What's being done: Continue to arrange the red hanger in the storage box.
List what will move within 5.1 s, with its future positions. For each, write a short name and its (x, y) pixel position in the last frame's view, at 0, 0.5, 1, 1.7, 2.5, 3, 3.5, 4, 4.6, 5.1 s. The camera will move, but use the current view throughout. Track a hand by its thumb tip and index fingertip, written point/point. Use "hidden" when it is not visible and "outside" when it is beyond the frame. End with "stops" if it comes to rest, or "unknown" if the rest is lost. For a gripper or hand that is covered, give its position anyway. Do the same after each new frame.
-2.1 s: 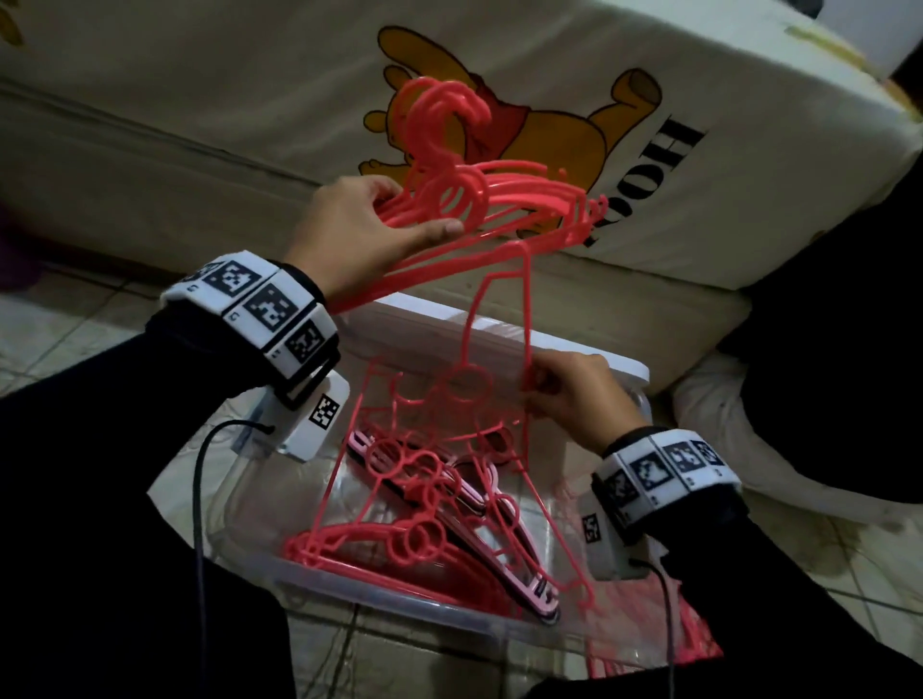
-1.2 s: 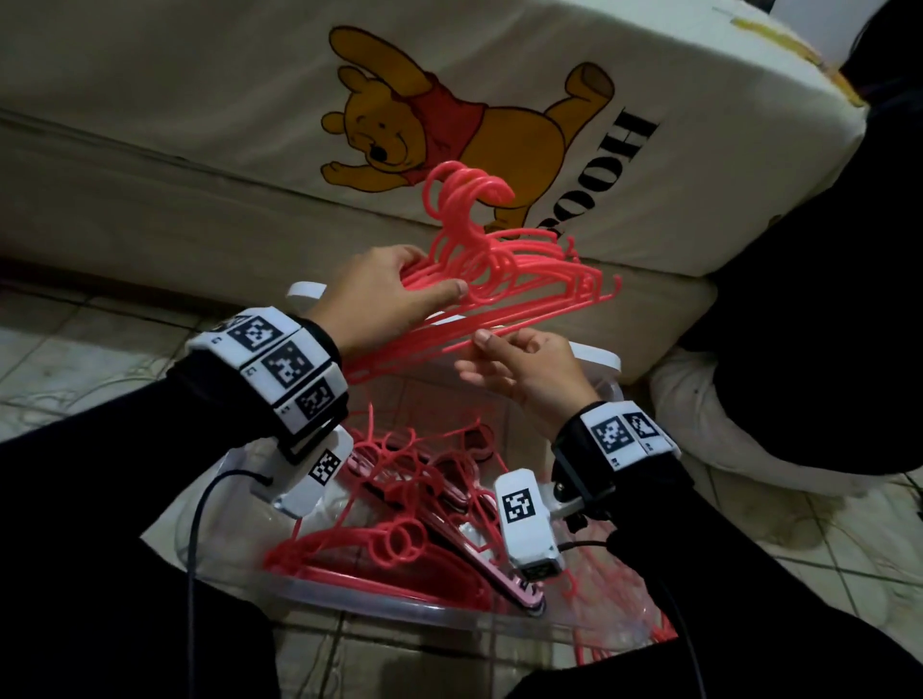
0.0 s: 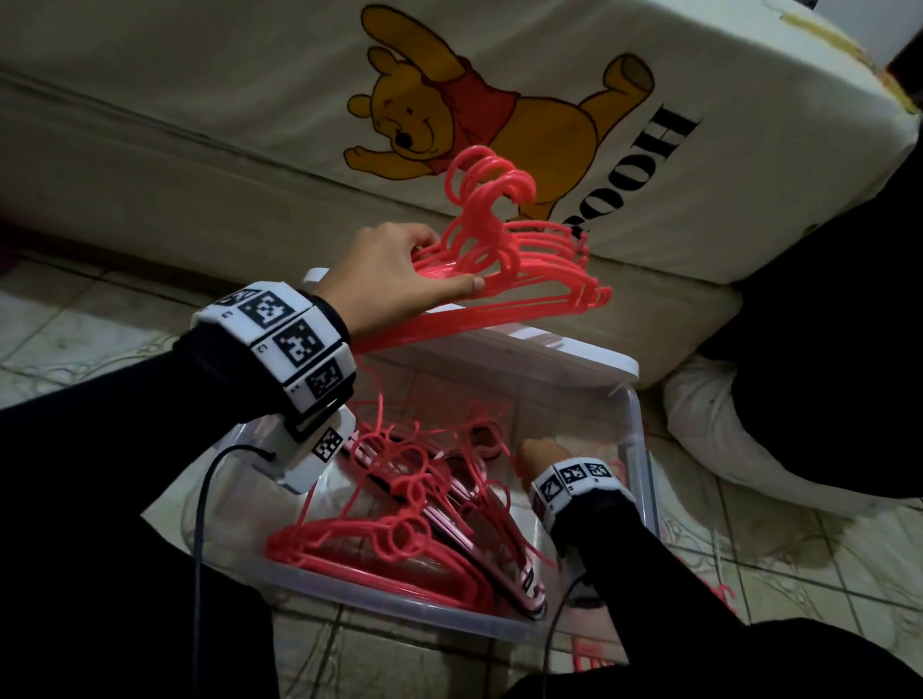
stack of red hangers: (483, 271) (464, 223) (462, 221) (461, 240) (495, 311) (501, 342) (481, 335) (442, 311) (449, 287) (454, 296)
red hanger: (512, 497) (532, 453) (496, 438) (498, 382) hidden hidden hidden hidden hidden hidden
red hanger: (387, 548) (387, 548) (387, 548) (387, 548) (387, 548) (387, 548) (387, 548) (387, 548) (386, 541) (446, 466)
left hand: (486, 277)/(451, 269) (467, 226)/(441, 215) (468, 223)/(439, 223) (466, 246)/(431, 246) (490, 312)/(468, 296) (452, 350)/(460, 324) (431, 316)/(430, 311) (391, 292)/(390, 283) (434, 307)/(406, 273) (467, 329)/(415, 288)
right hand: (524, 472)/(521, 467) (566, 433)/(553, 433) (523, 448)/(515, 445) (490, 401)/(484, 401) (520, 332)/(533, 310) (560, 330)/(551, 325) (515, 340)/(508, 312) (528, 402)/(548, 381) (415, 481)/(427, 472) (489, 395)/(475, 388)

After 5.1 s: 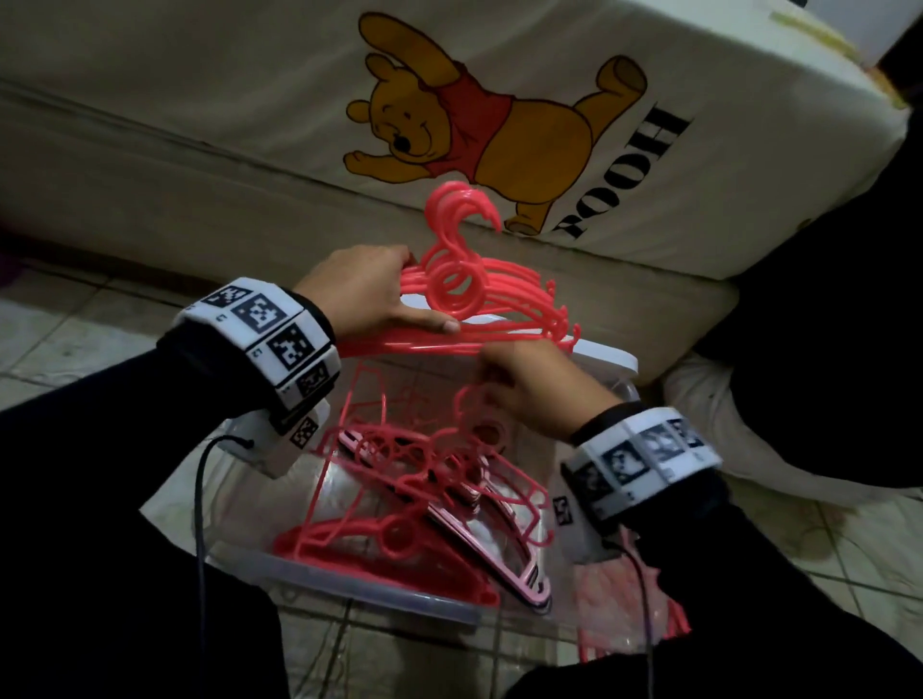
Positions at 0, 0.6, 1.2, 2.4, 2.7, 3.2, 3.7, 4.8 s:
stack of red hangers: (454, 295) (487, 370) (486, 349) (462, 298) (462, 290) (465, 284) (465, 259) (445, 215)
red hanger: (450, 461) (501, 382) hidden hidden hidden hidden hidden hidden
red hanger: hidden hidden hidden (474, 473) (476, 474) (485, 463) (507, 428) (501, 422)
left hand: (468, 327)/(416, 289) (476, 384)/(455, 346) (451, 342)/(449, 331) (424, 291)/(414, 294) (421, 284)/(414, 283) (421, 277)/(416, 277) (427, 249)/(420, 252) (405, 223)/(407, 219)
right hand: (490, 392)/(477, 386) (543, 298)/(536, 295) (524, 366)/(520, 320) (489, 477)/(490, 473) (490, 480)/(488, 475) (496, 463)/(489, 463) (530, 463)/(523, 464) (547, 452)/(531, 450)

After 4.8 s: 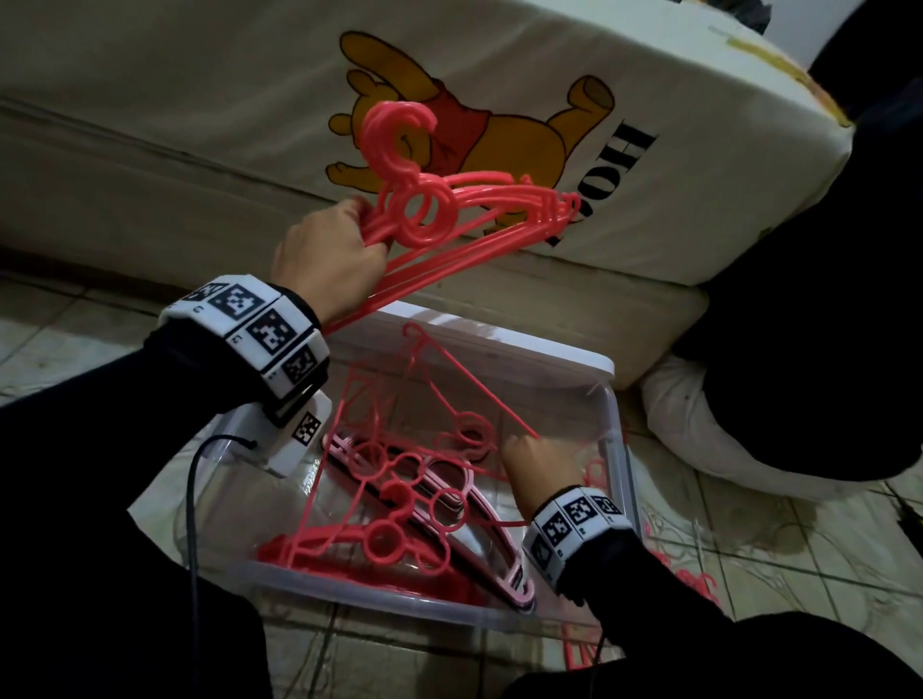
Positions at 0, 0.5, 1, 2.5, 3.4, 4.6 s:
stack of red hangers: (425, 223) (405, 213) (428, 272) (445, 278) (437, 271) (425, 253)
red hanger: (483, 425) (524, 260) (481, 345) hidden hidden hidden
red hanger: hidden (442, 469) (442, 469) (442, 469) (443, 458) (463, 403)
left hand: (386, 232)/(388, 228) (365, 231)/(370, 227) (413, 291)/(388, 265) (402, 284)/(401, 263) (403, 276)/(399, 252) (412, 266)/(384, 238)
right hand: (528, 453)/(513, 452) (535, 364)/(538, 359) (559, 355)/(548, 353) (513, 450)/(501, 444) (468, 467)/(470, 462) (471, 377)/(477, 384)

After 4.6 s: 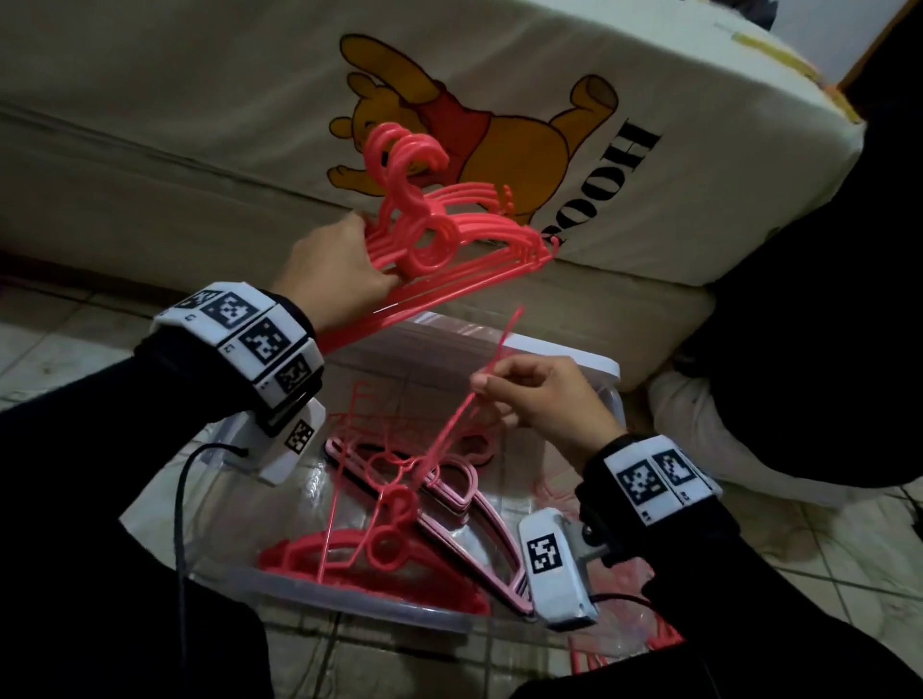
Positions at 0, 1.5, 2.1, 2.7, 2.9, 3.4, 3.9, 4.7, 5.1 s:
stack of red hangers: (427, 257) (465, 321) (464, 339) (462, 334) (443, 327) (416, 335) (440, 299) (432, 288) (435, 282)
red hanger: (365, 468) (365, 468) (365, 468) (365, 468) (365, 468) (365, 468) (365, 468) (353, 442) (371, 450)
left hand: (413, 269)/(385, 242) (429, 333)/(418, 307) (435, 342)/(421, 331) (414, 334)/(418, 300) (387, 306)/(386, 298) (368, 308)/(370, 287) (378, 284)/(382, 275) (380, 274)/(382, 265) (380, 271)/(384, 260)
right hand: (473, 382)/(480, 389) (515, 344)/(539, 277) (516, 334)/(497, 319) (499, 329)/(488, 321) (479, 349)/(475, 316) (422, 444)/(428, 442) (404, 468)/(411, 464) (376, 449)/(381, 451) (400, 447)/(413, 427)

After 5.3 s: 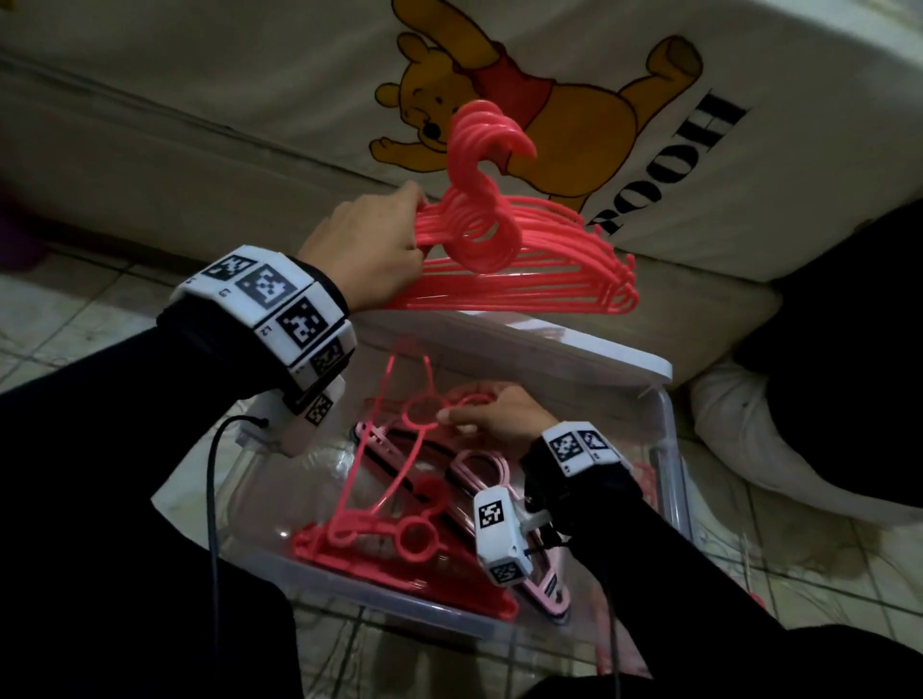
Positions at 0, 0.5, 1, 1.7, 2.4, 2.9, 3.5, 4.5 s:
stack of red hangers: (479, 245) (481, 264) (502, 308) (514, 314) (502, 323) (467, 313) (493, 293) (512, 291)
red hanger: (404, 421) (511, 405) (563, 371) hidden hidden hidden hidden hidden
red hanger: hidden (452, 425) (452, 425) (452, 425) (452, 425) (452, 425) (452, 420) (523, 429)
left hand: (418, 237)/(421, 222) (470, 290)/(422, 238) (519, 329)/(440, 291) (474, 326)/(456, 300) (437, 311)/(443, 291) (404, 290)/(409, 273) (430, 284)/(436, 266) (454, 289)/(453, 269)
right hand: (439, 421)/(448, 402) (527, 381)/(525, 372) (573, 340)/(582, 324) (536, 311)/(560, 281) (549, 327)/(533, 311) (551, 421)/(560, 392) (465, 452)/(471, 430) (572, 414)/(553, 407)

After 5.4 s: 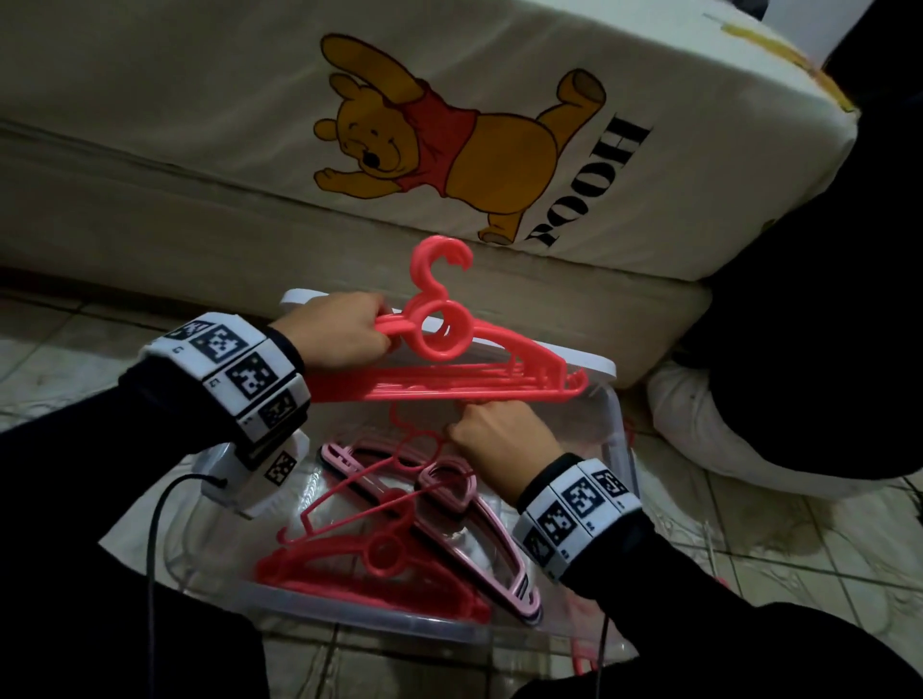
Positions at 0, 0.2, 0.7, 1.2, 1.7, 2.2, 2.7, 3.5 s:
stack of red hangers: (438, 340) (436, 323) (450, 296) (440, 299) (446, 318) (451, 323) (460, 335) (475, 385)
red hanger: (421, 468) (429, 451) (454, 417) (482, 409) (478, 360) (505, 365) (471, 362) hidden
left hand: (397, 335)/(393, 331) (387, 325)/(387, 325) (393, 308)/(405, 299) (381, 307)/(386, 298) (393, 319)/(389, 304) (453, 351)/(414, 316) (463, 375)/(423, 319) (449, 391)/(436, 369)
right hand: (462, 432)/(453, 433) (467, 420)/(462, 416) (501, 383)/(485, 382) (510, 416)/(506, 420) (533, 354)/(519, 340) (553, 348)/(536, 336) (522, 342)/(515, 334) (503, 390)/(506, 383)

